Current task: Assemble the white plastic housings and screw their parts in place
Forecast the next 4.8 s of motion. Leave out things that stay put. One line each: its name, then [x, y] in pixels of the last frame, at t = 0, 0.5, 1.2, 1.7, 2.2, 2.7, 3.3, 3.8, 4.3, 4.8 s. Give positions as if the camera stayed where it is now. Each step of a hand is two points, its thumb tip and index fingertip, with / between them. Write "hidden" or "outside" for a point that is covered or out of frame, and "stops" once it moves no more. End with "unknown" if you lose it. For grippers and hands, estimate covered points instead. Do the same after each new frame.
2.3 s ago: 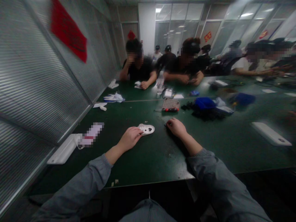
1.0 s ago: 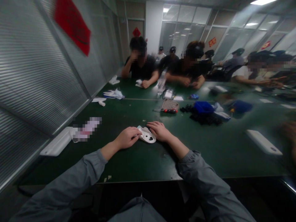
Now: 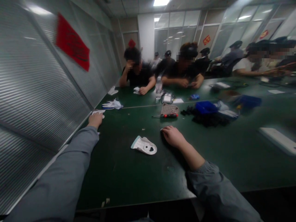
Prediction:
white plastic pivot arm: [100, 115] [125, 130] [123, 146] [122, 143] hidden hidden hidden hidden hidden hidden
left hand: [103, 117]/[103, 116] [126, 131]/[127, 125] [129, 140]/[130, 141] [131, 140]/[132, 136] [134, 142]/[132, 144] [134, 142]/[133, 141] [134, 143]/[133, 142] [133, 144]/[133, 142] [134, 144]/[130, 145] [133, 143]/[134, 144]
right hand: [164, 132]/[161, 132] [163, 134]/[161, 132] [160, 135]/[159, 132] [147, 154]/[145, 140] [148, 153]/[140, 140] stops

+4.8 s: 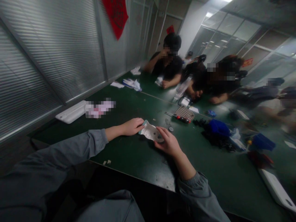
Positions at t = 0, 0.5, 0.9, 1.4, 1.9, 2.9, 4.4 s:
white plastic housing base: [151, 132] [151, 132] [152, 133] [152, 132] [153, 132] [162, 129] [159, 129]
left hand: [145, 127]/[145, 128] [144, 124]/[143, 128] [143, 128]/[143, 129] [143, 129]/[143, 129] [143, 128]/[142, 129] [145, 127]/[148, 123] [143, 132]/[146, 127]
right hand: [155, 141]/[155, 127] [156, 140]/[156, 126] [156, 141]/[156, 127] [156, 142]/[157, 128] [157, 141]/[157, 128] [163, 137]/[166, 124] [164, 132]/[163, 131]

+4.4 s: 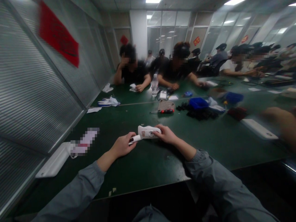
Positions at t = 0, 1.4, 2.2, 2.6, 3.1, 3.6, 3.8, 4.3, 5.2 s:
white plastic housing base: [148, 132] [146, 138] [146, 141] [146, 139] [147, 140] [149, 146] [149, 146] [146, 142] [146, 138]
white plastic pivot arm: [135, 139] [138, 141] [137, 142] [136, 141] [138, 142] [139, 142] [140, 143] [137, 144] [136, 140]
left hand: [136, 143]/[136, 136] [140, 142]/[140, 138] [140, 143]/[140, 137] [139, 141]/[140, 138] [139, 144]/[141, 137] [137, 145]/[143, 141] [136, 145]/[144, 142] [140, 144]/[141, 140] [140, 143]/[141, 137]
right hand: [153, 133]/[153, 131] [150, 142]/[148, 136] [149, 148]/[146, 129] [149, 149]/[146, 130] [149, 148]/[146, 130] [150, 142]/[145, 138] [149, 141]/[145, 140] [148, 150]/[144, 133] [148, 145]/[146, 129]

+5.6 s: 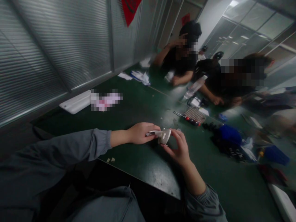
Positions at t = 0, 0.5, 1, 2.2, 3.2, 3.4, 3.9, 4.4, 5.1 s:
white plastic housing base: [165, 137] [164, 137] [163, 138] [163, 139] [163, 142] [164, 145] [163, 142] [165, 141] [166, 141]
left hand: [155, 136]/[160, 132] [155, 136]/[159, 131] [156, 138]/[157, 133] [156, 140]/[157, 133] [151, 137]/[161, 138] [151, 138]/[161, 140] [154, 142]/[157, 137] [155, 138]/[160, 136] [157, 139]/[161, 134]
right hand: [162, 145]/[170, 130] [163, 144]/[170, 129] [161, 146]/[168, 131] [161, 147]/[169, 131] [163, 148]/[167, 131] [165, 146]/[165, 133] [161, 152]/[168, 134] [164, 149]/[172, 131] [166, 146]/[170, 131]

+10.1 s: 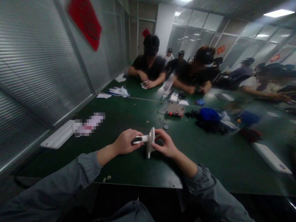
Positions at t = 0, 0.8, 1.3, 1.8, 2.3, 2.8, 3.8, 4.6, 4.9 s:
white plastic housing base: [151, 142] [148, 138] [147, 136] [154, 134] [152, 132] [144, 136] [142, 139] [136, 135] [134, 133]
white plastic pivot arm: [141, 139] [139, 137] [140, 136] [146, 126] [147, 124] [136, 127] hidden [146, 134] [144, 132]
left hand: [141, 143]/[142, 137] [141, 134]/[142, 135] [141, 131]/[143, 136] [137, 131]/[138, 126] [145, 148]/[146, 128] [144, 147]/[145, 127] [145, 139]/[145, 131] [136, 130]/[143, 128] [134, 128]/[141, 127]
right hand: [152, 146]/[151, 132] [151, 146]/[149, 132] [153, 143]/[147, 136] [155, 137]/[159, 126] [153, 134]/[156, 128] [150, 138]/[150, 129] [149, 143]/[148, 132] [168, 130]/[168, 127] [166, 128]/[166, 128]

